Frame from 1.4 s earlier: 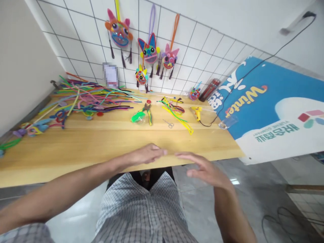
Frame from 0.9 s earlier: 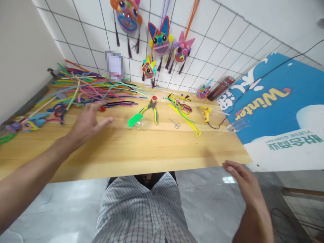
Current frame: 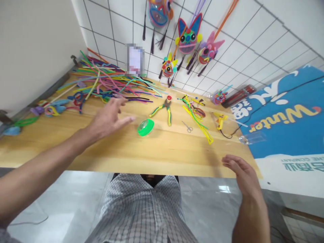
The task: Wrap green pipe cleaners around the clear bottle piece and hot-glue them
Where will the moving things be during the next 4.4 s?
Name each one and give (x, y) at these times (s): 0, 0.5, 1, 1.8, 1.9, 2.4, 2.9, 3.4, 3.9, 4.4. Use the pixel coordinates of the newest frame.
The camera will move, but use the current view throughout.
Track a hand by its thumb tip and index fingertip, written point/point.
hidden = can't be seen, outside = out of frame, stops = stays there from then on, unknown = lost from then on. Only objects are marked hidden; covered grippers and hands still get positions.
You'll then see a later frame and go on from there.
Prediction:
clear bottle piece wrapped in green pipe cleaners: (145, 128) (162, 119) (162, 113) (162, 111) (161, 112) (162, 113) (163, 110) (163, 110) (165, 112) (165, 112)
yellow hot glue gun: (220, 119) (220, 119) (220, 119) (220, 119) (220, 119) (220, 119) (220, 119) (222, 108) (235, 79) (228, 71)
left hand: (137, 119)/(130, 110) (157, 127)/(164, 110) (160, 121)/(159, 106) (161, 120)/(162, 107) (161, 120)/(162, 106) (161, 120)/(162, 106) (164, 117)/(163, 107) (164, 117)/(163, 105) (167, 117)/(165, 99) (203, 153)/(204, 155)
right hand: (228, 159)/(224, 157) (178, 135)/(178, 127) (165, 119)/(167, 112) (168, 117)/(168, 111) (175, 116)/(173, 113) (189, 124)/(187, 125) (214, 122)/(216, 123) (220, 112)/(220, 112) (229, 82)/(227, 87) (224, 76)/(217, 80)

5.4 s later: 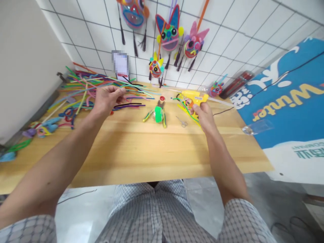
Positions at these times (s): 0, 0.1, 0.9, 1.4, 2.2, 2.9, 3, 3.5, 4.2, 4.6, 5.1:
yellow hot glue gun: (196, 99) (190, 102) (184, 114) (180, 115) stops
left hand: (128, 88)/(125, 96) (127, 86)/(125, 88) (159, 123)/(156, 108) (159, 124)/(158, 108) stops
right hand: (193, 103)/(194, 107) (187, 108)/(188, 111) (177, 121)/(183, 122) (176, 120)/(177, 122) (176, 119)/(177, 123) (174, 121)/(177, 124) (174, 122)/(178, 125) stops

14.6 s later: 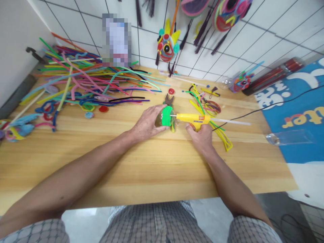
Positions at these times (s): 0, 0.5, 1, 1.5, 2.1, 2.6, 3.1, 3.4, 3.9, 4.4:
yellow hot glue gun: (195, 119) (195, 119) (195, 120) (238, 109) (244, 116) (242, 118) stops
right hand: (187, 125)/(193, 132) (188, 124)/(192, 131) (188, 124)/(192, 131) (224, 113)/(222, 117) (235, 119)/(237, 119) (233, 130)/(232, 127) (177, 140)/(174, 140) (174, 142)/(171, 143) (175, 142)/(172, 143) (178, 142)/(175, 143)

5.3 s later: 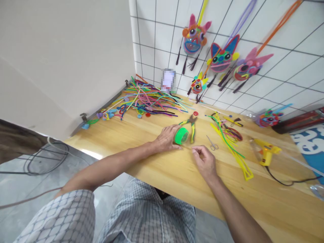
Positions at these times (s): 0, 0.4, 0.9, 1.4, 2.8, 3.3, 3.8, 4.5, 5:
clear bottle piece wrapped in green pipe cleaners: (181, 136) (188, 131) (188, 126) stops
left hand: (181, 150)/(182, 126) (187, 141)/(188, 122) (188, 134)/(189, 121) (188, 126)/(187, 120) (190, 134)/(188, 119) stops
right hand: (194, 150)/(192, 150) (194, 149)/(192, 150) (195, 148)/(193, 148) (192, 136)/(196, 124) (193, 132)/(196, 124) stops

